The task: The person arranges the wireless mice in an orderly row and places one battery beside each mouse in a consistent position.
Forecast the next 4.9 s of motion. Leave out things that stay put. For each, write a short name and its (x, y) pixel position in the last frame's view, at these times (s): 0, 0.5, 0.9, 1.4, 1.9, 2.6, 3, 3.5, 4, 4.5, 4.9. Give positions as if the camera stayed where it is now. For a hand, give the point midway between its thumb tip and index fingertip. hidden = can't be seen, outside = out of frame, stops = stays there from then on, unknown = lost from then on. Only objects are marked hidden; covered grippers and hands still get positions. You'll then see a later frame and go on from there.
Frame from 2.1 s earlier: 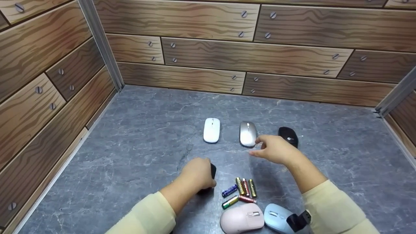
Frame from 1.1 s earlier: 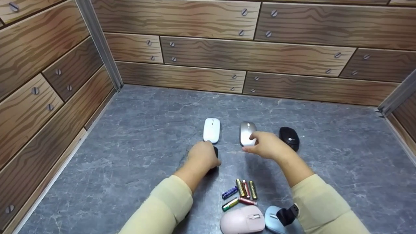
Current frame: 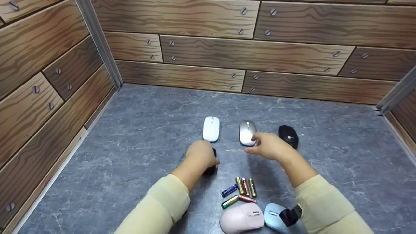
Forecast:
pink wireless mouse: (242, 218) (242, 218) (242, 218) (242, 218) (242, 218) (247, 221) (247, 221) (244, 214) (243, 186) (248, 161) (248, 157)
left hand: (218, 158) (217, 157) (223, 168) (247, 199) (256, 215) (257, 220) (254, 220) (248, 215) (248, 187) (252, 158) (253, 152)
right hand: (253, 148) (253, 156) (251, 167) (254, 167) (255, 167) (255, 167) (256, 170) (258, 175) (260, 168) (266, 154) (270, 152)

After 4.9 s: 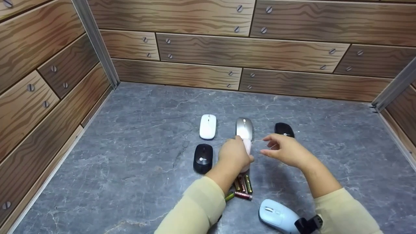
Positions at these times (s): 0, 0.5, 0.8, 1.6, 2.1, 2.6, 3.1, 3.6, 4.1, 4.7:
pink wireless mouse: (244, 154) (247, 155) (248, 156) (249, 159) (249, 159) (247, 165) stops
left hand: (250, 149) (252, 154) (252, 156) (253, 159) (254, 158) (252, 154) (258, 163) (271, 184) (270, 194) (269, 197)
right hand: (266, 148) (267, 151) (267, 152) (267, 153) (269, 154) (269, 153) (270, 163) (277, 190) (278, 209) (279, 217)

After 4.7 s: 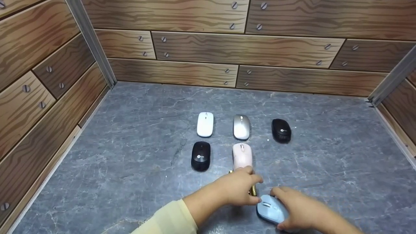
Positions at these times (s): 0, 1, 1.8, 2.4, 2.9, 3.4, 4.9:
light blue wireless mouse: (278, 212) (278, 191) (287, 161) (290, 160) stops
left hand: (266, 193) (262, 180) (269, 152) (270, 152) (268, 153) (264, 151) (237, 159)
right hand: (276, 212) (282, 191) (289, 161) (292, 160) (290, 163) (291, 162) (262, 172)

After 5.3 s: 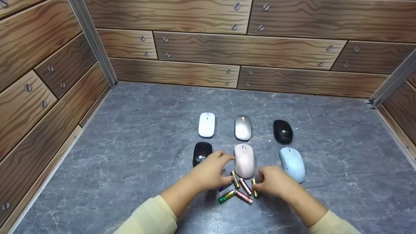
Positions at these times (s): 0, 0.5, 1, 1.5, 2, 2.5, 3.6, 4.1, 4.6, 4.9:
gold and black battery: (255, 188) (255, 186) (258, 187) (260, 185) (267, 176) (282, 149) (295, 139) (293, 135) (293, 132) (292, 130)
left hand: (239, 169) (239, 171) (239, 173) (240, 173) (243, 169) (249, 156) (254, 144) stops
right hand: (261, 185) (258, 188) (261, 191) (265, 191) (270, 180) (284, 153) (297, 143) (297, 137) (297, 132) (297, 132)

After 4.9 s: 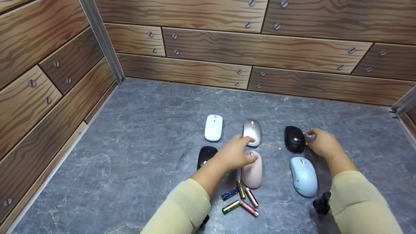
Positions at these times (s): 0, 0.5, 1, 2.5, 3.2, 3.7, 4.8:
red battery: (252, 198) (252, 198) (252, 198) (252, 198) (254, 199) (257, 200) (268, 155)
left hand: (260, 151) (257, 151) (252, 154) (250, 184) (251, 186) (251, 185) (247, 162)
right hand: (310, 140) (307, 139) (289, 145) (258, 202) (260, 204) (262, 204) (271, 160)

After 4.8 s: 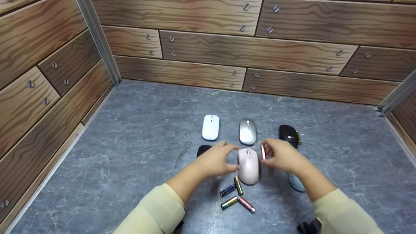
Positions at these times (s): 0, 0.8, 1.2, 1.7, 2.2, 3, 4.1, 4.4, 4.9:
red battery: (263, 152) (260, 140) (258, 136) stops
left hand: (244, 159) (242, 147) (241, 145) (239, 138) (238, 140) (232, 143) (237, 165) (235, 169) (235, 170)
right hand: (266, 157) (265, 144) (264, 143) (264, 139) (264, 135) (267, 137) (252, 178) (251, 199) (254, 208)

